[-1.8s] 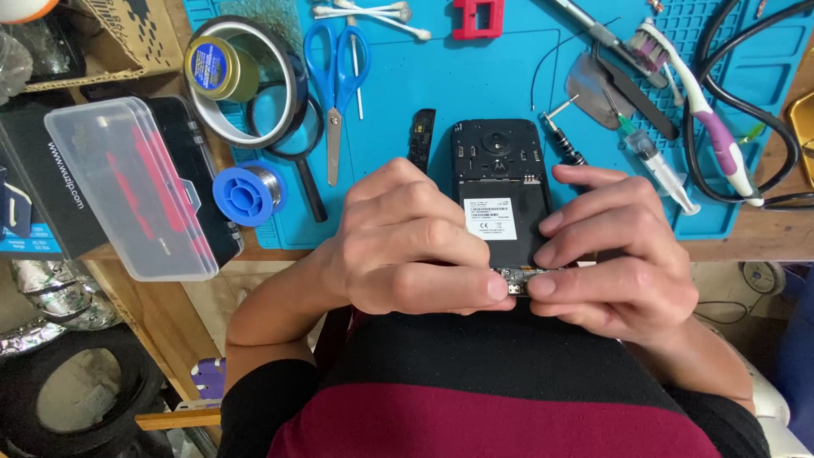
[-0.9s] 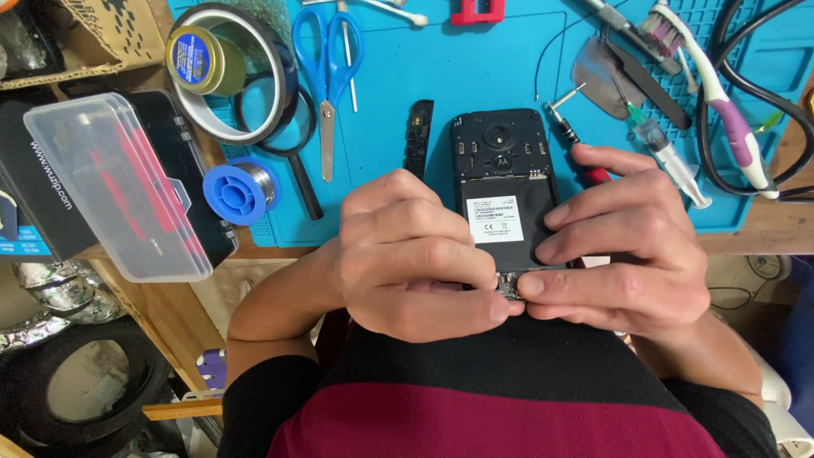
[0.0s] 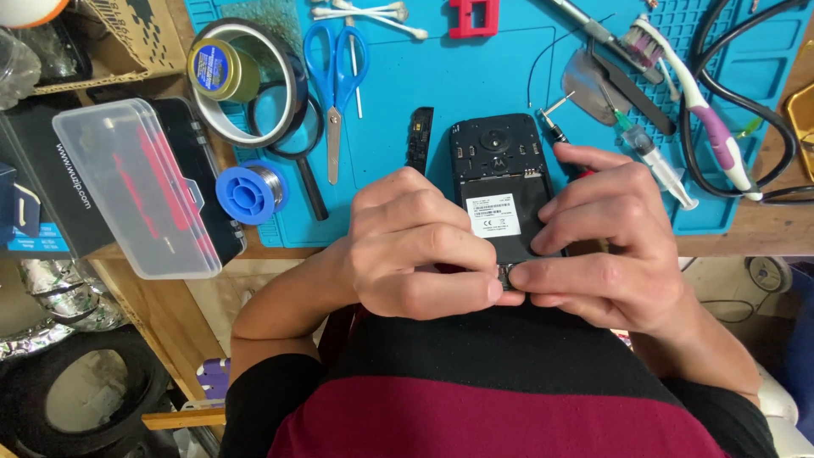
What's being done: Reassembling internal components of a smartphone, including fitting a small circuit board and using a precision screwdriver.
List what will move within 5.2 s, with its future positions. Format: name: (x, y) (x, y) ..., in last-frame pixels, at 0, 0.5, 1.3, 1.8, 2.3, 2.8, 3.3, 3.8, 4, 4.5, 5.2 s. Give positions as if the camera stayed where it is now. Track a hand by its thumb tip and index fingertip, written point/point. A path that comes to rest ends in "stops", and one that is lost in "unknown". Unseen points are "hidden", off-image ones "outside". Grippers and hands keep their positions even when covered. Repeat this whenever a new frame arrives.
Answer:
black smartphone with back removed: (502, 204) (498, 199) (500, 194) (504, 196) (504, 197) (501, 193) (501, 191) (501, 191) (500, 191) (500, 194) (531, 163)
small circuit board: (506, 277) (508, 273) (508, 270) (521, 276) (519, 279) (512, 264) (514, 263) (518, 262) (518, 262) (518, 267) (520, 280)
left hand: (521, 291)/(493, 283) (518, 288)/(491, 274) (517, 293)/(488, 277) (525, 287)/(485, 279) (505, 285)/(483, 280) (522, 279)/(496, 257) (519, 280)/(495, 254) (521, 275)/(504, 242) (519, 278)/(505, 242) (483, 254)/(502, 255) (503, 287)/(487, 277)
right hand: (539, 299)/(517, 275) (531, 291)/(527, 268) (526, 290)/(524, 264) (530, 305)/(513, 261) (523, 300)/(510, 265) (529, 293)/(538, 260) (529, 291)/(547, 257) (528, 288)/(537, 247) (528, 285)/(534, 245) (522, 284)/(537, 250) (564, 281)/(562, 237)

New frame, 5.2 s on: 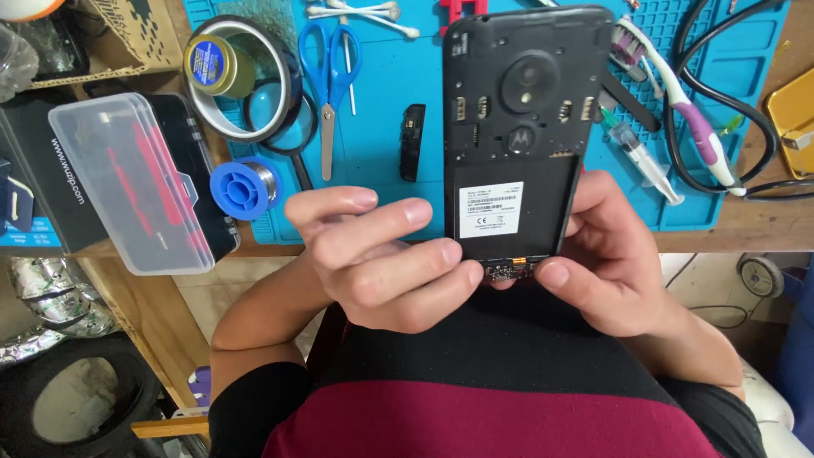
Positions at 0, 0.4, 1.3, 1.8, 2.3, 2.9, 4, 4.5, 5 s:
black smartphone with back removed: (518, 155) (499, 153) (485, 175) (489, 175) (486, 191) stops
small circuit board: (509, 270) (506, 273) (513, 254) (507, 257) (505, 264) (508, 268) (491, 272) (510, 260) (497, 264)
left hand: (492, 276)/(476, 265) (460, 250)/(467, 273) (487, 252)/(490, 253) (482, 235)/(491, 242) (475, 270)/(476, 245) (491, 252)/(487, 256) (499, 259)/(508, 262) (504, 273)/(493, 252) (506, 270)/(500, 227)
right hand: (551, 271)/(550, 230) (553, 278)/(548, 234) (526, 264)/(544, 240) (508, 259)/(531, 241) (522, 271)/(535, 233) (529, 274)/(521, 235) (515, 273)/(523, 235) (514, 285)/(528, 230) (519, 274)/(527, 240)

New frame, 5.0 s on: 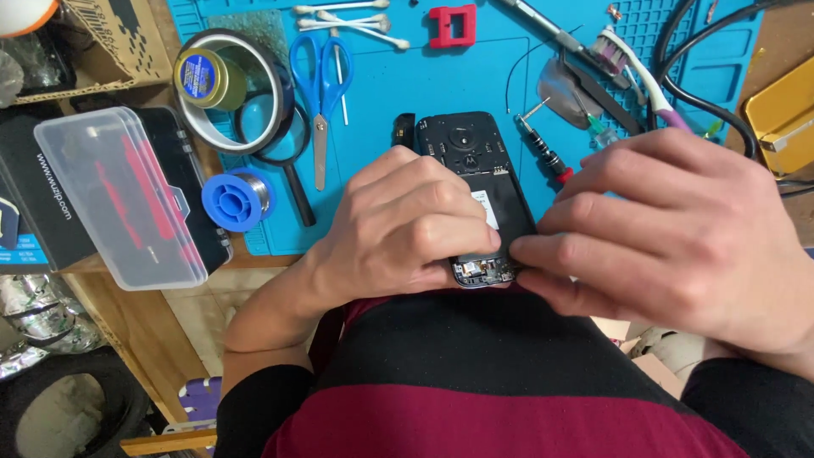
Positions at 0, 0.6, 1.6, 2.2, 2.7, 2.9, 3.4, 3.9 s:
small circuit board: (493, 268) (495, 269) (498, 266) (500, 268) (607, 264) (656, 263) (594, 249) (519, 268)
left hand: (503, 274)/(496, 232) (500, 260)/(512, 221) (513, 280)/(533, 197) (534, 266)/(544, 204) (540, 280)/(545, 204) (512, 232)/(503, 253) (513, 257)/(512, 249) (499, 285)/(502, 233)
right hand: (515, 278)/(522, 244) (511, 266)/(570, 257) (517, 259)/(570, 253) (527, 279)/(561, 246) (548, 306)/(553, 258) (620, 270)/(626, 235) (584, 250)/(602, 230) (537, 278)/(532, 266)

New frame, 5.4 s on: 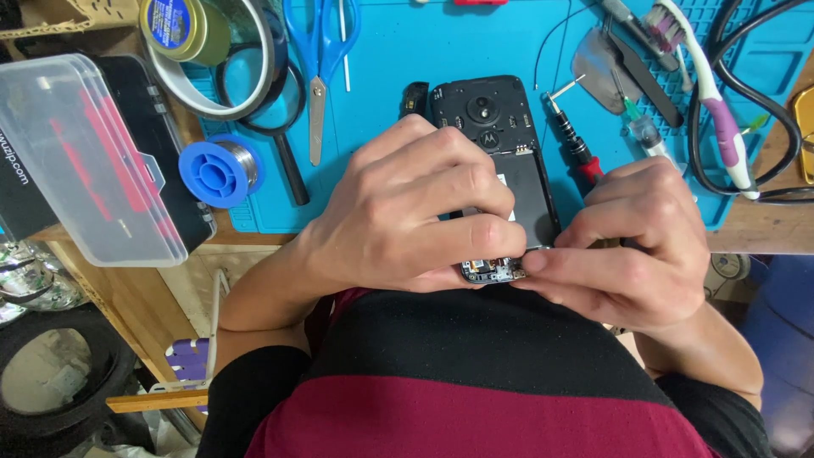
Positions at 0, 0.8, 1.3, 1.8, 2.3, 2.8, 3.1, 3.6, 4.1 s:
black smartphone with back removed: (495, 179) (496, 177) (493, 177) (491, 175) (491, 171) (495, 171) (499, 168) (505, 166) (507, 165)
left hand: (532, 253)/(514, 238) (523, 241)/(509, 242) (523, 240)/(504, 241) (521, 233)/(499, 244) (524, 247)/(504, 243) (524, 245)/(500, 245) (501, 233)/(486, 251) (491, 273)/(510, 239) (500, 269)/(505, 246)
right hand: (519, 276)/(538, 256) (514, 283)/(522, 260) (510, 273)/(517, 261) (513, 269)/(520, 263) (504, 275)/(515, 256) (502, 275)/(516, 253) (505, 271)/(512, 252) (510, 270)/(519, 253) (514, 271)/(519, 252)

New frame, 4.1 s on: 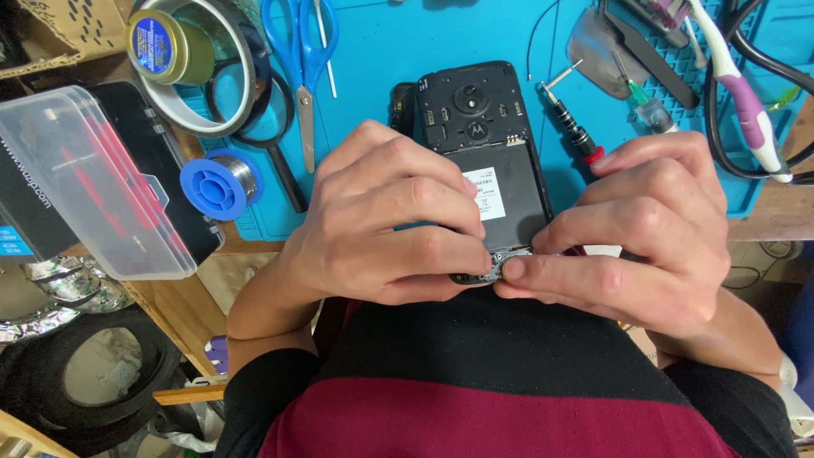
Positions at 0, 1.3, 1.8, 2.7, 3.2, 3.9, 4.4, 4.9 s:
left hand: (477, 282)/(488, 255) (488, 274)/(484, 251) (482, 276)/(483, 257) (493, 269)/(491, 241) (481, 237)/(485, 257) (484, 233)/(528, 259) (484, 273)/(465, 261) (481, 281)/(458, 272)

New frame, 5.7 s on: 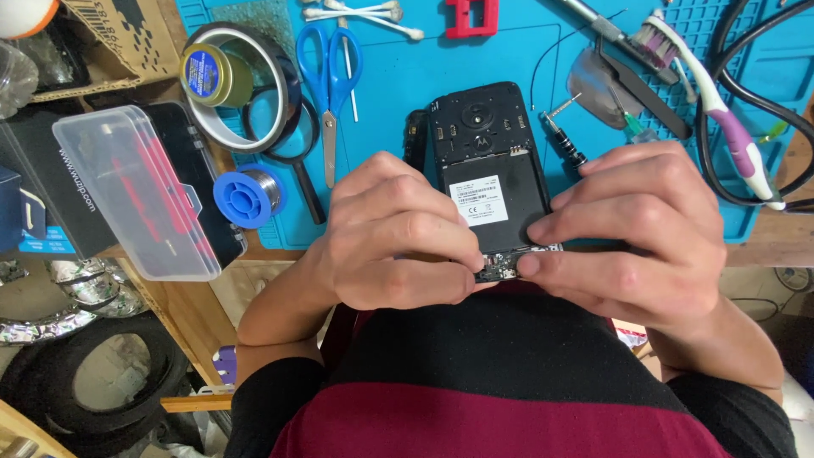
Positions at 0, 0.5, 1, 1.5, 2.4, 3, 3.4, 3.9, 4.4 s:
black smartphone with back removed: (488, 182) (486, 183) (486, 184) (482, 188) (479, 186) (474, 184) stops
small circuit board: (507, 263) (501, 265) (499, 268) (500, 267) (493, 267) stops
left hand: (477, 274)/(470, 277) (477, 264)/(472, 277) (475, 264)/(468, 283) (471, 271)/(477, 268) (460, 254)/(466, 272) (481, 271)/(448, 268) (462, 259)/(458, 278) (457, 254)/(461, 272) (472, 277)/(464, 248)
right hand: (534, 272)/(525, 265) (531, 267)/(510, 264) (536, 259)/(507, 265) (525, 273)/(517, 267) (520, 261)/(505, 267) (529, 264)/(500, 267) (532, 259)/(500, 270) stops

